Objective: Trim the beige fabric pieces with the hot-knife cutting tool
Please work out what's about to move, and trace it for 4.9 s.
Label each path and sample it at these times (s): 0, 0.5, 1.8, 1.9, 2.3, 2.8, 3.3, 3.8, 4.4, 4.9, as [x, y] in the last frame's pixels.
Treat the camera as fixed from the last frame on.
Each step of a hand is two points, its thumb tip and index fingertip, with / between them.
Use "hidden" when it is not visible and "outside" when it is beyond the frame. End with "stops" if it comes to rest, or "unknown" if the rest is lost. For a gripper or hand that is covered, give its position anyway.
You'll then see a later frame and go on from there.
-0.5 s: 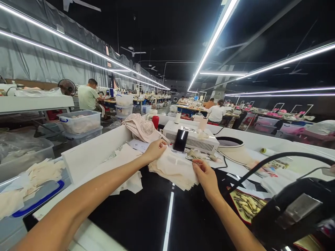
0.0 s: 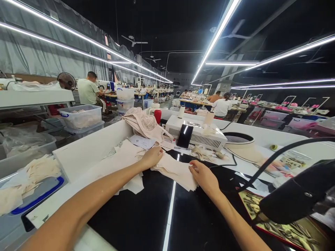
beige fabric piece: hidden [123, 167] [142, 214] [142, 213] [141, 220] [140, 224] [139, 224] [141, 226] [168, 212] [167, 202]
left hand: [166, 155]/[163, 151] [131, 146]/[129, 143] [139, 214]/[137, 218] [146, 201]/[142, 205] [157, 204]/[156, 201] [159, 219]/[154, 218] [159, 211]/[146, 213] [156, 202]/[147, 214] [169, 243]/[173, 233] [167, 236]/[171, 222]
right hand: [192, 166]/[189, 165] [184, 175]/[181, 172] [154, 201]/[153, 192] [159, 202]/[158, 192] [164, 211]/[159, 201] [166, 237]/[160, 198] outside/[147, 250] outside [190, 211]/[171, 199] outside

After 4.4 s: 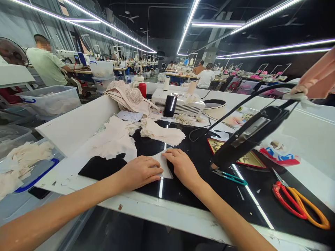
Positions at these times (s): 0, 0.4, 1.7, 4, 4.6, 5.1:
beige fabric piece: [159, 165] [157, 158] [156, 147] [152, 140] [161, 150] [164, 161]
left hand: [160, 178]/[163, 174] [158, 174]/[161, 168] [163, 169]/[157, 158] [153, 158]/[151, 149] [165, 172]/[158, 160] [171, 187]/[164, 174]
right hand: [174, 160]/[160, 155] [154, 211]/[144, 206] outside outside unknown

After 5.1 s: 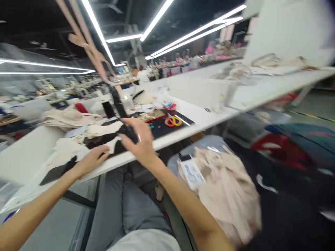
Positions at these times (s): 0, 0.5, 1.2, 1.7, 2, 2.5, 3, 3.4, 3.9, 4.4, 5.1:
black hot-knife cutting tool: [120, 110] [120, 110] [108, 112] [101, 116] stops
beige fabric piece: [111, 146] [101, 150] stops
left hand: [111, 152]/[111, 151] [112, 159]/[114, 155] [120, 157]/[118, 159] [117, 154]/[119, 156] [117, 154]/[119, 156] [115, 150]/[120, 152] [118, 153]/[120, 154] [114, 154]/[118, 156] stops
right hand: [121, 134]/[121, 122] [118, 118]/[134, 98] [107, 118]/[112, 109] [100, 124]/[108, 115] stops

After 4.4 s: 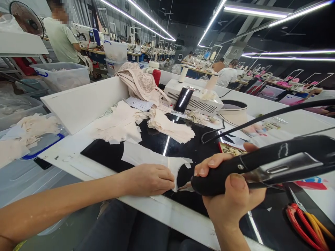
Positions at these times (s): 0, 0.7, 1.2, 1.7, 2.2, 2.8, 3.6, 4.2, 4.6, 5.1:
black hot-knife cutting tool: [260, 166] [258, 164] [258, 164] [276, 164] [266, 147] [265, 149] [263, 149] [268, 155] [269, 157] [255, 148]
beige fabric piece: [154, 159] [154, 159] [154, 159] [153, 165] [144, 160] [140, 159] stops
left hand: [171, 187]/[173, 191] [172, 188]/[174, 191] [172, 187]/[174, 191] [167, 199]/[173, 197] [184, 183]/[191, 181] [182, 183]/[188, 178] [184, 183]/[190, 179] [181, 176]/[185, 179] [174, 173]/[179, 178] [173, 174]/[178, 179]
right hand: [228, 168]/[244, 147] [220, 164]/[240, 145] [219, 164]/[238, 144] [231, 162]/[250, 145] [235, 145]/[247, 145] [235, 149]/[250, 141] [235, 148]/[248, 144] [235, 152]/[252, 141] [236, 154]/[254, 144] [229, 145]/[242, 136]

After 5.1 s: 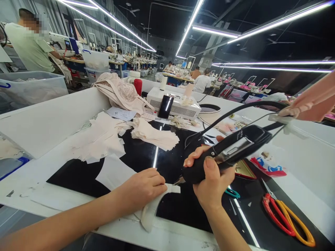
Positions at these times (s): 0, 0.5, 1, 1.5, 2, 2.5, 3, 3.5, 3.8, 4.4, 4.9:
black hot-knife cutting tool: [226, 153] [231, 154] [224, 153] [230, 156] [234, 162] [241, 163] [236, 166] [248, 179] [249, 182] [249, 173] [227, 163]
beige fabric piece: [125, 176] [125, 177] [124, 175] [124, 175] [124, 175] [124, 176] [125, 176] [134, 176] [134, 176] [141, 177] [141, 176]
left hand: [161, 187]/[166, 191] [160, 187]/[167, 190] [161, 187]/[167, 190] [161, 186]/[167, 190] [160, 186]/[166, 190] [160, 186]/[167, 189] [150, 187]/[163, 189] [147, 188]/[158, 194] [152, 191]/[160, 194] [169, 233]/[171, 197] [168, 237]/[172, 199]
right hand: [204, 153]/[216, 142] [205, 154]/[218, 143] [201, 154]/[211, 143] [207, 155]/[221, 142] [210, 163]/[223, 145] [216, 162]/[230, 147] [211, 165]/[227, 148] [212, 175]/[231, 168] [210, 178]/[232, 163] [213, 171]/[230, 158] [199, 162]/[215, 148]

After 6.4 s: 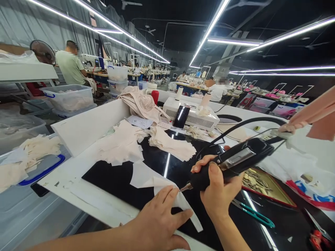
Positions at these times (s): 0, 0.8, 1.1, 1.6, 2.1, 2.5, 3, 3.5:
black hot-knife cutting tool: [232, 162] [280, 191] [279, 195] [273, 194] [279, 195] [278, 195] [276, 194] [270, 188]
beige fabric piece: [156, 181] [156, 185] [155, 186] [157, 190] [157, 187] stops
left hand: outside/[190, 211] [168, 204]/[168, 205] [169, 204]/[167, 207] [186, 222]/[185, 229] [183, 215]/[187, 217] [181, 215]/[184, 214] [180, 217]/[187, 213] [180, 216]/[184, 215]
right hand: [208, 160]/[225, 148] [248, 186]/[259, 167] [242, 190]/[256, 172] [237, 191]/[250, 174] [237, 191]/[251, 173] [239, 192]/[252, 175] [239, 193]/[252, 174] [237, 184]/[253, 167]

